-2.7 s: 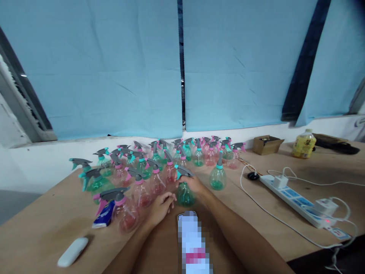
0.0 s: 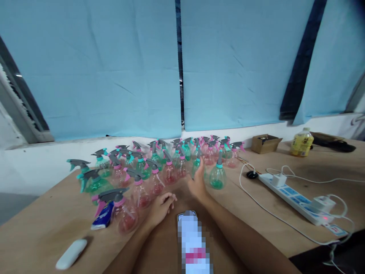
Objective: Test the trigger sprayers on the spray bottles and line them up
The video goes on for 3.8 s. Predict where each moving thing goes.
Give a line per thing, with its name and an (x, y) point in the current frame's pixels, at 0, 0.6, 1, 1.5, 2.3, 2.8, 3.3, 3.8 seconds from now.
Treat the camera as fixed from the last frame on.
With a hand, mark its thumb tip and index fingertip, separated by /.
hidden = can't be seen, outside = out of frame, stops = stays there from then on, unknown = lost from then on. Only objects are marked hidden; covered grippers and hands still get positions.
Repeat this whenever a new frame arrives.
green spray bottle with grey trigger head: (218, 174) (218, 174) (210, 182) (189, 192) (186, 191) stops
right hand: (190, 174)/(200, 158) (215, 165)/(233, 154) (207, 172)/(207, 164) (180, 183)/(177, 183) (178, 181)/(174, 176) (179, 181)/(175, 177) (179, 179)/(176, 175) (180, 177)/(179, 178)

